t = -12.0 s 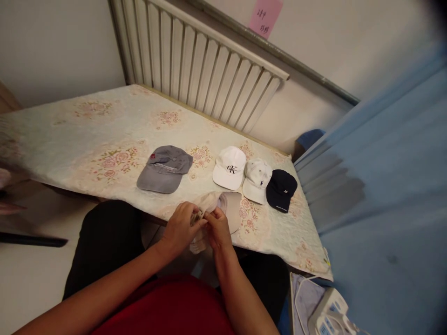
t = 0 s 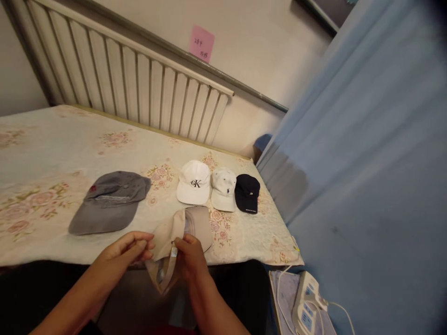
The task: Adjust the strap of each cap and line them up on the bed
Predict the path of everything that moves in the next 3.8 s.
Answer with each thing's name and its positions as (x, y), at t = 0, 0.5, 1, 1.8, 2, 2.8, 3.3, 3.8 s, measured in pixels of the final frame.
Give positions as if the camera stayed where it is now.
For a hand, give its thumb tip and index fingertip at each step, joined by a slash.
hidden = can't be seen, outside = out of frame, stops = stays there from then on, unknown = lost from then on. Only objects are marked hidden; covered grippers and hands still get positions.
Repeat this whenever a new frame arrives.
beige baseball cap: (178, 236) (177, 235) (172, 238) (176, 217) (180, 216) (213, 217) (216, 219) (215, 225)
left hand: (150, 240)/(153, 240) (157, 264)/(156, 273) (144, 256)/(144, 265) (152, 241)/(145, 214) (154, 239)/(153, 211) (186, 229)/(189, 206) (194, 230)/(196, 207) (189, 236)/(189, 212)

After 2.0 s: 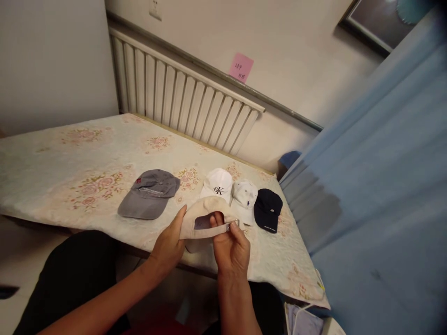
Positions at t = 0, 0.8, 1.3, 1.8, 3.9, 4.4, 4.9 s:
beige baseball cap: (207, 216) (237, 223) (239, 226) (237, 231) (204, 210) (210, 214) (211, 215)
left hand: (183, 231)/(184, 207) (210, 229)/(215, 209) (218, 231)/(222, 211) (212, 236)/(215, 214) (182, 217)/(181, 225) stops
right hand: (231, 221)/(233, 217) (255, 230)/(247, 215) (228, 239)/(238, 217) (230, 235)/(236, 224) (186, 206)/(198, 204) unknown

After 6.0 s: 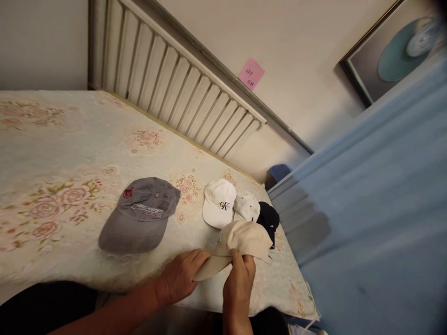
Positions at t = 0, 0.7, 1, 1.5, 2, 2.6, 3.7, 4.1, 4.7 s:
beige baseball cap: (239, 244) (234, 245) (233, 242) (229, 239) (228, 240) (223, 243) (228, 248) (235, 243) (222, 253)
left hand: (200, 271)/(212, 260) (204, 259)/(212, 250) (205, 256)/(212, 245) (203, 253)/(207, 258) (203, 253)/(205, 260) (201, 251)/(204, 256) (207, 261)/(209, 255) (195, 230)/(195, 239) (192, 230)/(205, 244)
right hand: (235, 247)/(234, 238) (266, 238)/(261, 231) (267, 237)/(257, 227) (265, 237)/(258, 233) (237, 240)/(237, 227) (205, 257)/(212, 238) (208, 263)/(209, 247) (236, 246)/(234, 240) (243, 242)/(235, 234)

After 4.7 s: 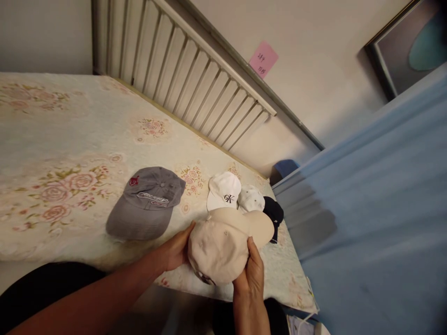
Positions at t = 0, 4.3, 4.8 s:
beige baseball cap: (226, 245) (226, 227) (227, 224)
left hand: (197, 220)/(209, 235) (198, 243)/(203, 237) (195, 243)/(202, 236)
right hand: (249, 236)/(240, 227) (251, 237)/(247, 223) (242, 233)/(244, 218)

